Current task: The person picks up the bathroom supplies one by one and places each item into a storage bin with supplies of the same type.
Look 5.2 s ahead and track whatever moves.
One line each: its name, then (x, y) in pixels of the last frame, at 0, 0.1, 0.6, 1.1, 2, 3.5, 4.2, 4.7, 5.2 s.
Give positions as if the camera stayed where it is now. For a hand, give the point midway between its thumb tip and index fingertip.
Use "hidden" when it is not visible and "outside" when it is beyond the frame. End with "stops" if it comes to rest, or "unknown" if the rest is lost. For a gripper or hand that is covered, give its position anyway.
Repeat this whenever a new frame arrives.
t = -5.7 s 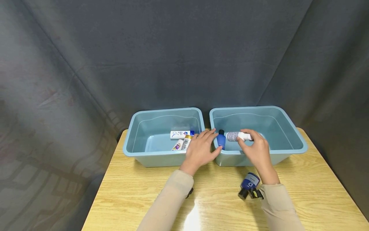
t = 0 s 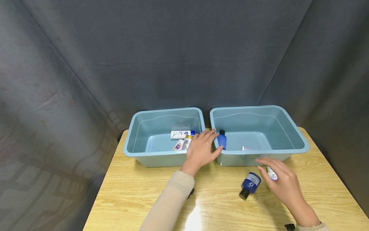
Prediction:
right hand: (261, 167) (260, 169) (260, 177) (260, 183) (255, 185) (249, 188) stops

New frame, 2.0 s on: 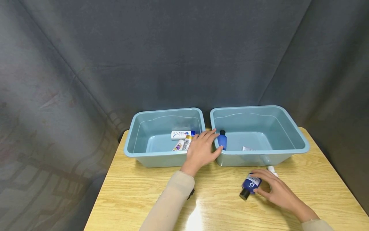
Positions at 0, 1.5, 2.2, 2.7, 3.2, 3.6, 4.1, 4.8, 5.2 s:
dark blue bottle with black cap and white label: (251, 184) (250, 186) (249, 184) (248, 183) (248, 183) (251, 184) (253, 186) (258, 185) (260, 184)
right hand: (256, 185) (250, 189) (249, 188) (247, 187) (248, 186) (251, 187) (254, 189) (259, 190) (260, 189)

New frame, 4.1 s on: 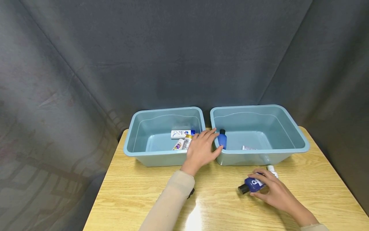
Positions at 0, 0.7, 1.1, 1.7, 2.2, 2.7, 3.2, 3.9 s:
dark blue bottle with black cap and white label: (253, 185) (258, 185) (260, 183) (260, 179) (262, 175) (262, 171) (263, 164) hidden
right hand: (254, 188) (259, 189) (260, 188) (260, 182) (264, 179) (264, 175) (264, 169) unknown

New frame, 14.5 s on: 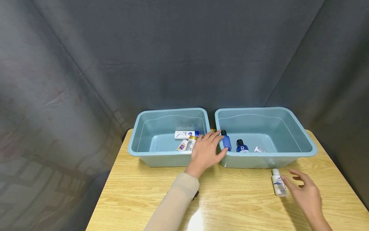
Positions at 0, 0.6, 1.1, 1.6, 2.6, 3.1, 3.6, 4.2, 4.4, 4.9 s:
small white Dove bottle: (279, 183) (279, 183) (279, 183) (279, 182) (278, 182) (280, 183) (284, 183) (288, 182) (288, 182) (286, 176)
right hand: (291, 175) (291, 174) (290, 174) (285, 175) (281, 176) (283, 177) (288, 176) (290, 175) (289, 175) (287, 169)

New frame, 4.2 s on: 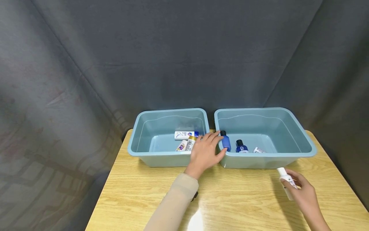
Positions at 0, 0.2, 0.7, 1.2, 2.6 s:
small white Dove bottle: (287, 183) (287, 182) (285, 176) (286, 171) (285, 157)
right hand: (290, 176) (288, 175) (286, 170) (287, 164) (287, 152)

